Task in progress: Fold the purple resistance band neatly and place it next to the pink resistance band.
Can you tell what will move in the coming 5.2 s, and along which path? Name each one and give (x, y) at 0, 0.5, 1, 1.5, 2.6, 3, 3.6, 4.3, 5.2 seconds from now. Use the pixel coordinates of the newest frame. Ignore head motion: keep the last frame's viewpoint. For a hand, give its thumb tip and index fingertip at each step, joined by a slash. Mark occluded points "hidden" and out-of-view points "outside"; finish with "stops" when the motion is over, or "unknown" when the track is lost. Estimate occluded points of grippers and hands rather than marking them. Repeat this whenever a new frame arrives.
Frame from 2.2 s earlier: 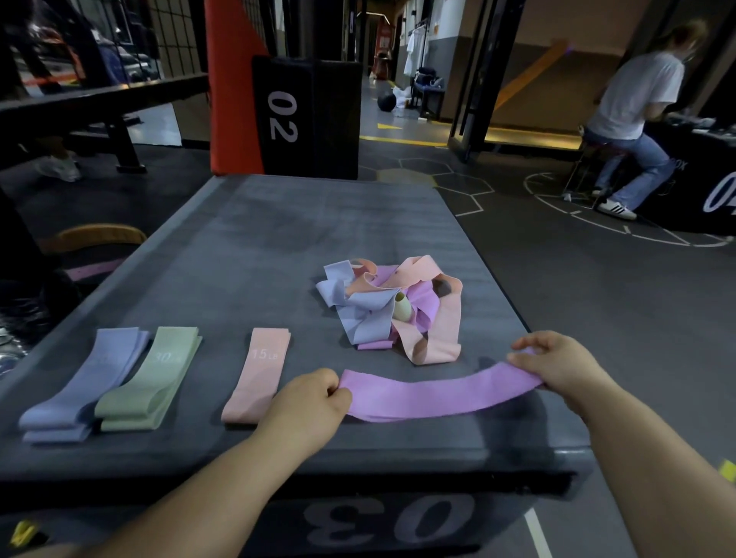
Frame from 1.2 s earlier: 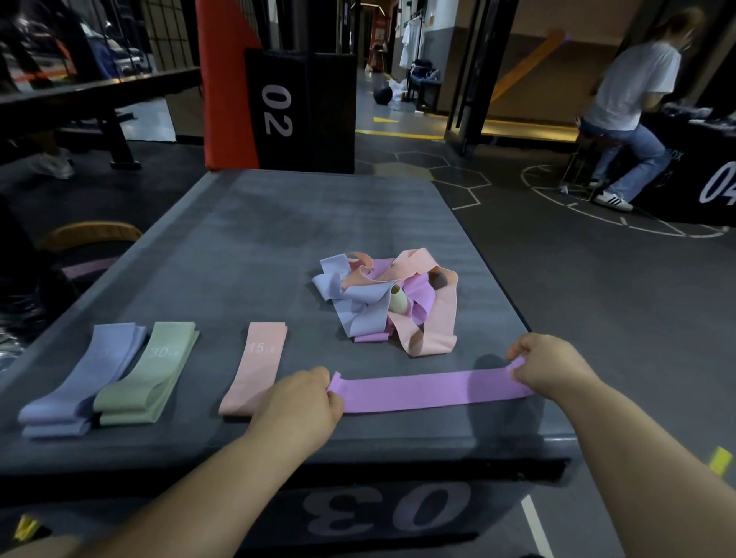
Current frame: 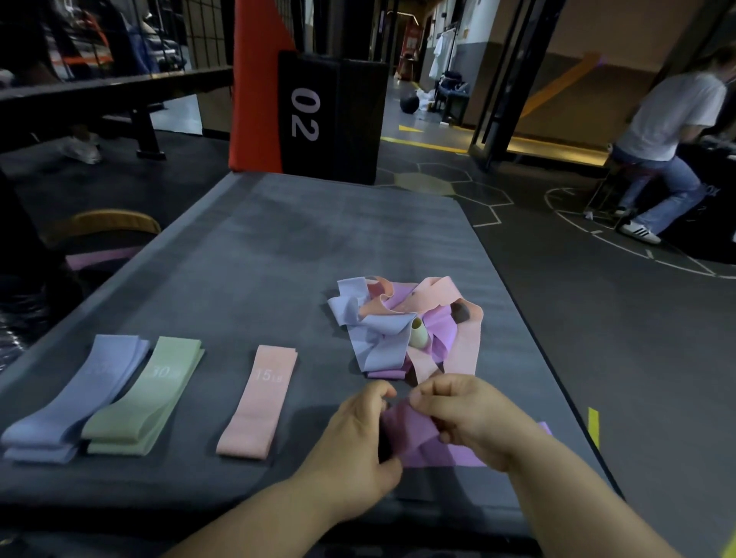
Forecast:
purple resistance band: (423, 443) (424, 441) (440, 437) (448, 441) (453, 445) (484, 450) (511, 438) (496, 440) (493, 443)
left hand: (405, 450)/(396, 384) (390, 456)/(390, 402) (394, 455)/(392, 408) (414, 453)/(402, 408) (417, 451)/(416, 421) (458, 467)/(454, 438) (509, 483)/(513, 428) (493, 486)/(494, 434) (461, 449)/(441, 424)
right hand: (409, 401)/(411, 407) (438, 407)/(442, 416) (472, 407)/(470, 414) (495, 415)/(497, 424) (504, 429)/(507, 433) (525, 419)/(520, 406) (517, 417)/(512, 378) (509, 426)/(510, 387) (548, 420)/(540, 428)

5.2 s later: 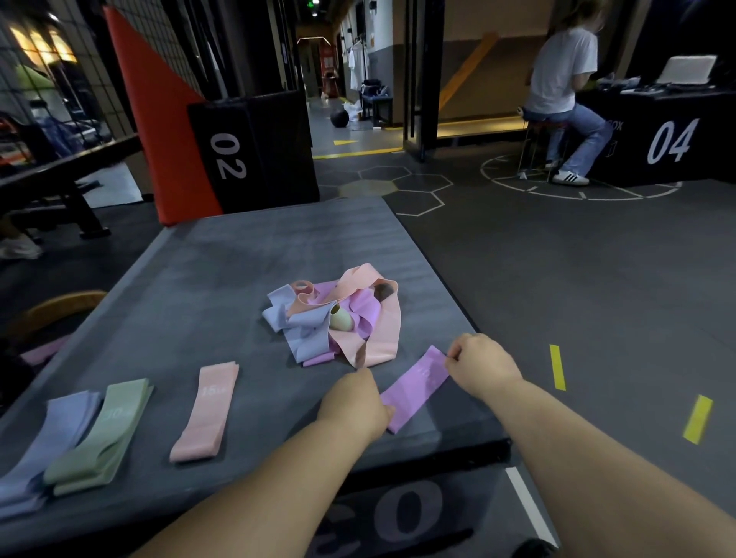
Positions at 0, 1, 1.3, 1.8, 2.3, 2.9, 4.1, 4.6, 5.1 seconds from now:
purple resistance band: (415, 388) (365, 389) (269, 400) (153, 414) (145, 422) (144, 426) stops
folded pink resistance band: (206, 412) (206, 412) (206, 412) (206, 412) (206, 412) (206, 412) (210, 407) (219, 403) (217, 407)
left hand: (385, 399)/(368, 385) (335, 421)/(328, 422) (242, 440)/(231, 442) (128, 459)/(128, 462) (137, 461)/(112, 479) (129, 463)/(99, 493) (185, 480)/(196, 446) (203, 465)/(210, 441) (199, 460)/(203, 444)
right hand: (458, 355)/(455, 364) (412, 353)/(401, 349) (324, 351)/(311, 348) (207, 357)/(194, 357) (196, 365)/(184, 368) (196, 368)/(187, 369) (239, 360)/(243, 364) (237, 361)/(245, 360) (236, 364)/(241, 364)

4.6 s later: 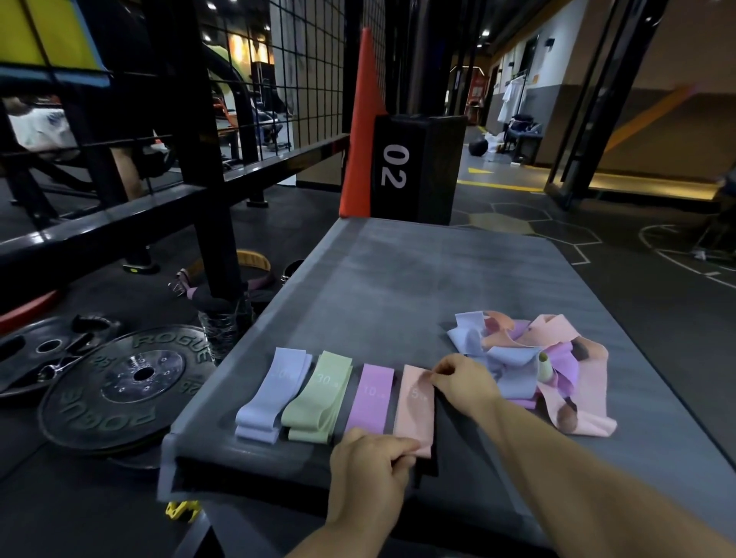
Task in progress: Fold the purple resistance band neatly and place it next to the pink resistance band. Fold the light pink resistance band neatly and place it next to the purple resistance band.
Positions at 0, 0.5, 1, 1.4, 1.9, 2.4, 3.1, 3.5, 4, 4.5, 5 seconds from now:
light pink resistance band: (591, 384) (591, 384) (591, 384) (591, 384) (591, 384) (591, 384) (591, 384) (591, 384) (591, 384) (592, 393) (582, 420)
left hand: (411, 469)/(422, 448) (417, 465)/(420, 450) (406, 465)/(401, 439) (406, 462)/(400, 439) (307, 423)/(308, 411) (314, 436)/(317, 423) (319, 419)/(332, 401) (449, 447)/(452, 444) (583, 438)/(574, 427) (583, 425)/(576, 413) (581, 453)/(582, 446)
right hand: (431, 372)/(435, 374) (431, 376)/(430, 377) (392, 385)/(380, 359) (392, 388)/(379, 364) (335, 376)/(331, 353) (326, 379)/(324, 350) (341, 367)/(339, 336) (489, 414)/(482, 408) (610, 432)/(588, 409) (610, 440)/(582, 431) (621, 424)/(614, 412)

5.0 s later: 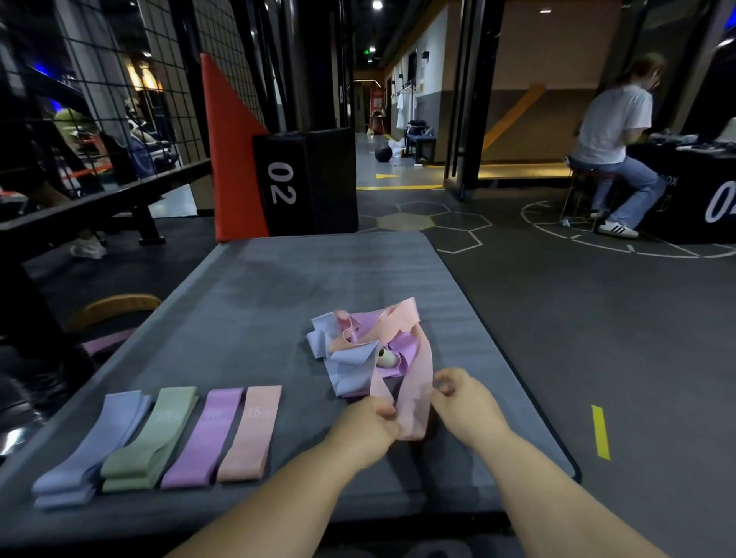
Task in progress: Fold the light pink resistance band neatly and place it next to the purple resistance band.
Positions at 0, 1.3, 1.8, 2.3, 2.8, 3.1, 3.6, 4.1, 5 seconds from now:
light pink resistance band: (414, 391) (396, 396) (406, 379) (385, 428) (382, 432) (381, 425) (402, 408) (407, 391) (425, 418)
peach pink resistance band loop: (347, 334) (373, 320) (396, 322) (365, 373) stops
left hand: (396, 423)/(402, 416) (353, 318)/(363, 321) (411, 404)/(413, 405) (322, 430)/(319, 438) (337, 425)/(335, 434) (341, 438)/(334, 444) (342, 450)/(342, 446) (317, 428)/(333, 410) (334, 424)/(345, 428)
right hand: (433, 388)/(433, 377) (402, 360)/(405, 345) (431, 350)/(413, 358) (456, 458)/(459, 448) (407, 375)/(414, 370) (403, 367)/(413, 386) (453, 351)/(445, 360) (479, 345)/(470, 353) (518, 392)/(512, 402)

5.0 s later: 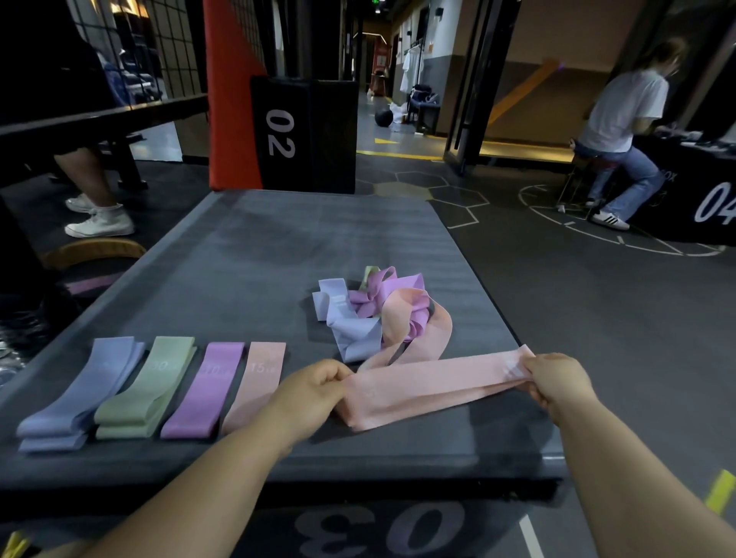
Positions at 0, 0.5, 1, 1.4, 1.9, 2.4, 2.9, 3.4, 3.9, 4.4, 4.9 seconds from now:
light pink resistance band: (435, 385) (426, 409) (436, 411) (430, 407) (427, 383) (430, 390) (425, 415) (416, 417) (417, 415) (406, 407) (423, 406)
left hand: (349, 384)/(360, 390) (340, 398)/(342, 385) (338, 408)/(341, 406) (330, 399)/(330, 378) (329, 382)/(331, 383) (331, 374)/(322, 381) (327, 406)/(325, 393) (380, 424)/(374, 373) (385, 422)/(388, 378) (388, 421)/(390, 371) (392, 416)/(386, 373)
right hand: (529, 366)/(523, 376) (528, 388)/(528, 400) (547, 392)/(546, 401) (531, 393)/(543, 407) (539, 373)/(525, 378) (522, 395)/(525, 383) (524, 406)/(513, 395) (409, 388)/(417, 406) (398, 384)/(407, 396) (414, 408)/(414, 394) (448, 394)/(447, 387)

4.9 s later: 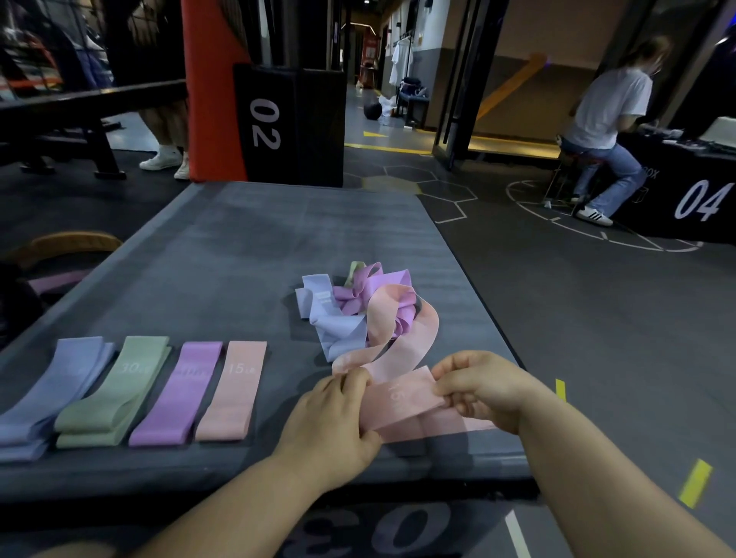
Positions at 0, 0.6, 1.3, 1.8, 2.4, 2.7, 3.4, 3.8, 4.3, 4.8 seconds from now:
light pink resistance band: (408, 407) (414, 416) (416, 423) (446, 414) (454, 412) (445, 414) (444, 414) (451, 411) (451, 408) (468, 402)
left hand: (376, 419)/(371, 373) (380, 430)/(366, 395) (371, 415)/(367, 403) (402, 418)/(401, 413) (416, 425)/(435, 413) (418, 419)/(437, 395) (414, 420)/(434, 394) (417, 419)/(413, 394) (401, 413)/(402, 390) (437, 424)/(432, 421)
right hand: (434, 395)/(433, 387) (469, 410)/(463, 401) (471, 420)/(467, 413) (498, 394)/(486, 385) (509, 397)/(484, 377) (471, 416)/(462, 370) (472, 404)/(468, 374) (488, 397)/(499, 387) (499, 399)/(497, 395) (507, 374)/(501, 367)

